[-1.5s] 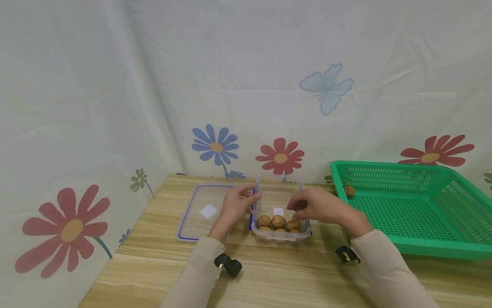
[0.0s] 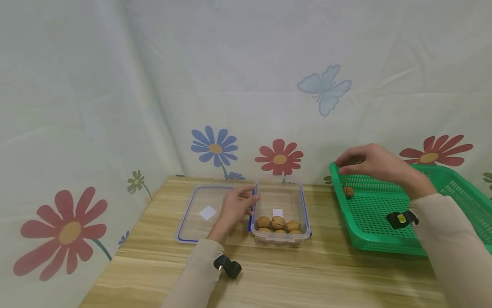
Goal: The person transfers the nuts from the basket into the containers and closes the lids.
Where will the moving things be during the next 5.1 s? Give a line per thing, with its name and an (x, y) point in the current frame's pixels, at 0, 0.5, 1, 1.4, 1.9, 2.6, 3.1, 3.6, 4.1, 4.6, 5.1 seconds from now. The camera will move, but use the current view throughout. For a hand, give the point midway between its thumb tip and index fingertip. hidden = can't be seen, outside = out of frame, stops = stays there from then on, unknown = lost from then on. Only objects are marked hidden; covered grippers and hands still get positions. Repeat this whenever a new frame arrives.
brown walnut: (348, 192) (348, 192) (348, 192) (348, 192) (348, 192) (350, 195) (351, 196) (351, 186) (353, 177) (347, 166) (331, 165)
right hand: (329, 169) (337, 170) (341, 174) (343, 179) (341, 185) (341, 192) (340, 194) (340, 183) (344, 174) (339, 165) (325, 165)

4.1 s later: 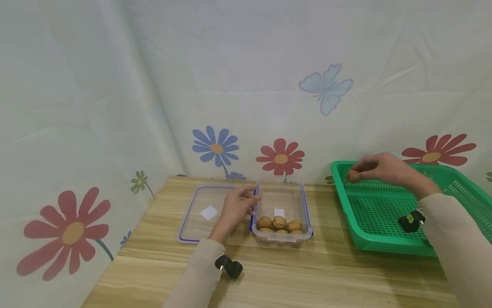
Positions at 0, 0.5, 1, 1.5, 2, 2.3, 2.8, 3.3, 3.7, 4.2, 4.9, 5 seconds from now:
brown walnut: (354, 176) (348, 166) (331, 165) (308, 173) (289, 183) (281, 188) (273, 197) (269, 205) (267, 209) stops
right hand: (345, 174) (340, 165) (325, 165) (303, 171) (285, 182) (277, 187) (269, 195) (264, 202) (261, 206) (261, 208) (263, 204) (264, 203)

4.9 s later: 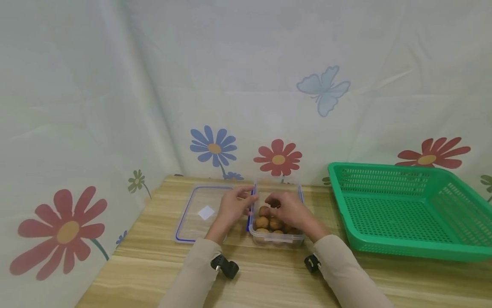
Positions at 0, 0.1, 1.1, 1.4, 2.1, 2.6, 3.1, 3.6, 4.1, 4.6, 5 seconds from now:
clear plastic lid with blue seal: (205, 213) (205, 213) (205, 213) (205, 213) (205, 213) (206, 214) (201, 213) (196, 212) (198, 201) (221, 192) (246, 188)
left hand: (251, 190) (250, 191) (207, 179) (193, 182) (188, 194) (185, 203) (179, 202) (175, 197) (176, 186) (195, 178) (218, 174)
right hand: (261, 205) (261, 204) (232, 185) (225, 185) (217, 200) (218, 205) (220, 208) (218, 207) (222, 195) (245, 185) (270, 181)

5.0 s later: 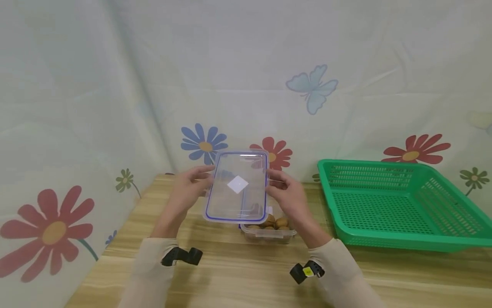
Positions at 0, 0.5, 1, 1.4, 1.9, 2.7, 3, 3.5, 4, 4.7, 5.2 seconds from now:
clear plastic lid with blue seal: (238, 186) (259, 186) (265, 185) (268, 179) (267, 169) (269, 173) (269, 178) (270, 184) (270, 191) (270, 196) (269, 199)
left hand: (209, 172) (230, 174) (234, 176) (234, 174) (235, 173) (237, 171) (238, 169) (241, 174) (244, 180) (245, 187) (245, 189)
right hand: (261, 179) (282, 179) (288, 176) (291, 172) (289, 172) (291, 168) (292, 166) (290, 171) (287, 178) (286, 185) (285, 188)

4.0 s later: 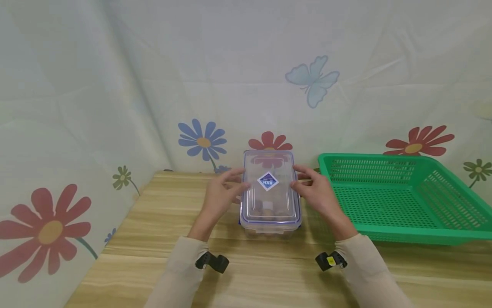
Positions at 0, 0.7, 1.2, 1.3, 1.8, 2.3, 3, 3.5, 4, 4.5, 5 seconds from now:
clear plastic lid with blue seal: (269, 187) (269, 191) (269, 195) (269, 195) (268, 197) (269, 197) (267, 198) stops
left hand: (243, 176) (244, 183) (244, 185) (244, 186) (244, 188) (244, 187) (242, 188) (239, 188) stops
right hand: (287, 173) (286, 181) (285, 184) (285, 184) (285, 185) (285, 186) (283, 187) (280, 187) stops

